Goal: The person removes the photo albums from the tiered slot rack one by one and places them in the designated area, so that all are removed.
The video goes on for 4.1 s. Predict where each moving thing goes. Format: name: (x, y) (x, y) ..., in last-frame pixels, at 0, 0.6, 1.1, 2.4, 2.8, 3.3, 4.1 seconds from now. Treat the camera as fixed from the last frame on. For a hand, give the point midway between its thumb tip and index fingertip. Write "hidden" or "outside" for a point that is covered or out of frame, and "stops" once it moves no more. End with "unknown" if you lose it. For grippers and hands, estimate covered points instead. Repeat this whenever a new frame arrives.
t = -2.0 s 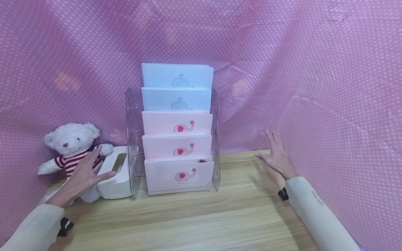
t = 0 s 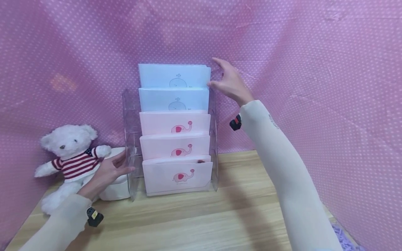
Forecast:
light blue whale photo album: (175, 79) (175, 79) (174, 79) (174, 81) (175, 79) (178, 71) (197, 60)
right hand: (208, 71) (194, 69) (188, 70) (191, 71) (192, 67) (196, 58) (218, 46)

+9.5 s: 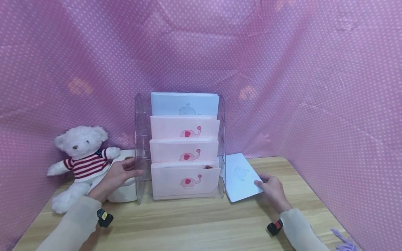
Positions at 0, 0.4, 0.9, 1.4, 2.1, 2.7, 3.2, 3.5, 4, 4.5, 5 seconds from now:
right hand: (253, 178) (251, 183) (252, 184) (252, 184) (252, 183) (253, 174) (254, 132) (248, 113) (229, 96) (214, 92) (206, 94)

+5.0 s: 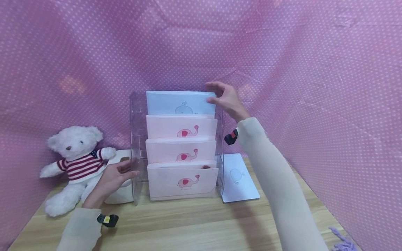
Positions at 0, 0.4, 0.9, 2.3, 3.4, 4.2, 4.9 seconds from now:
light blue whale photo album: (181, 106) (181, 107) (179, 106) (186, 99) (204, 87) (218, 93) (233, 99)
right hand: (204, 92) (194, 98) (192, 100) (200, 87) (221, 75) (236, 84) (252, 91)

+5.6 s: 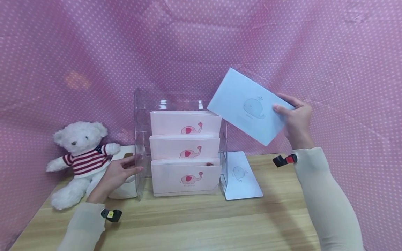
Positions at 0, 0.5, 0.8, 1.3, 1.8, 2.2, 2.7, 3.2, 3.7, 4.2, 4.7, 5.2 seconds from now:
light blue whale photo album: (251, 106) (261, 115) (268, 119) (273, 128) (274, 137) (275, 145) (274, 147) (273, 152) (270, 158) (267, 163) (268, 168) (266, 170)
right hand: (272, 100) (282, 109) (290, 113) (296, 124) (294, 134) (293, 142) (291, 146) (291, 152) (289, 157) (286, 163) (283, 170) (284, 174)

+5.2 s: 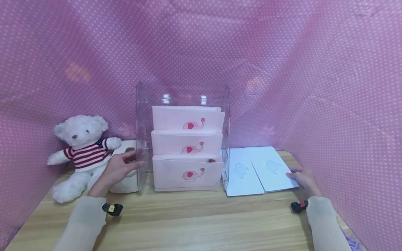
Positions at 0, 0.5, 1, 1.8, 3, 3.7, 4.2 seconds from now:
light blue whale photo album: (271, 168) (271, 169) (269, 169) (280, 165) stops
right hand: (286, 172) (285, 173) (284, 172) (286, 149) (209, 105) (202, 110) (199, 113)

